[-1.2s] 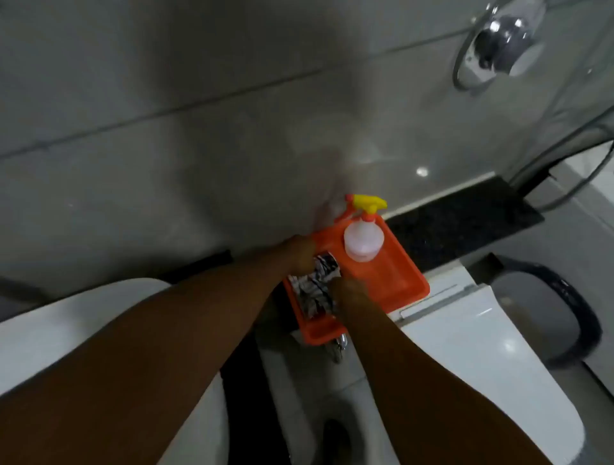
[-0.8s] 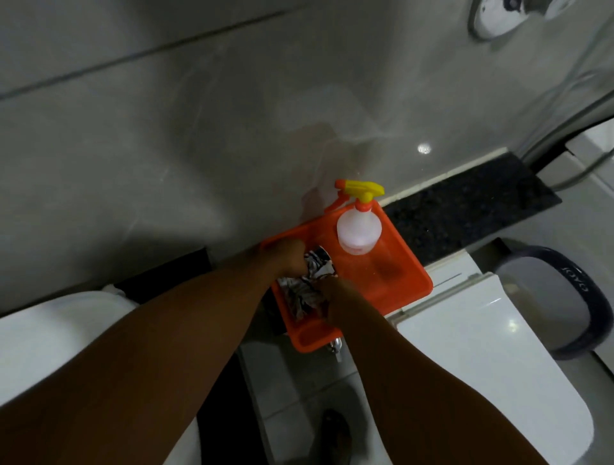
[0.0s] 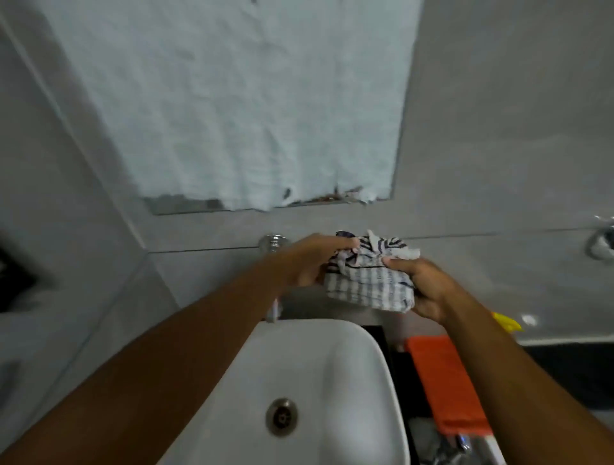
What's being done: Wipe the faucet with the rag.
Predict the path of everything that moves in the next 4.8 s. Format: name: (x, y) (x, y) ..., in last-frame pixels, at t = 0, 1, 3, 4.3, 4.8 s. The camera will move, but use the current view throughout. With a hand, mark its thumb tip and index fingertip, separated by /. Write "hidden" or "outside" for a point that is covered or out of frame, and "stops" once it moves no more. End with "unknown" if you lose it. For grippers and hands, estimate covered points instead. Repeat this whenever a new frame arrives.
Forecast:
black and white checkered rag: (370, 275) (289, 260) (272, 314) (280, 306) (283, 342)
left hand: (362, 250)/(359, 259) (280, 244)/(280, 254) (264, 297)/(271, 302) (285, 282)/(280, 284) (289, 318)/(295, 315)
right hand: (380, 263)/(368, 262) (330, 240)/(331, 215) (320, 248)/(330, 212) (320, 248)/(330, 213) (318, 255)/(328, 216)

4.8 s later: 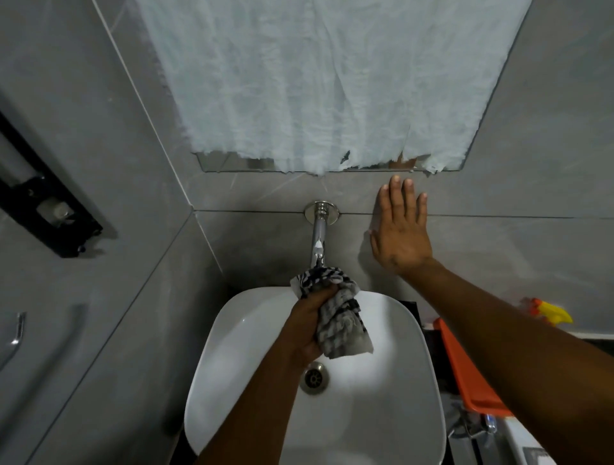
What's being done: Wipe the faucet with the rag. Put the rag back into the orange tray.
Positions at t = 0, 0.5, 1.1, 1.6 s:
black and white checkered rag: (336, 312) (346, 322) (475, 346) (481, 364)
left hand: (343, 289)/(348, 286) (313, 314)/(337, 300) (472, 326)/(468, 319) (480, 351)/(477, 342)
right hand: (372, 227)/(388, 188) (344, 301)/(344, 296) (490, 361)/(482, 357) (485, 368)/(476, 368)

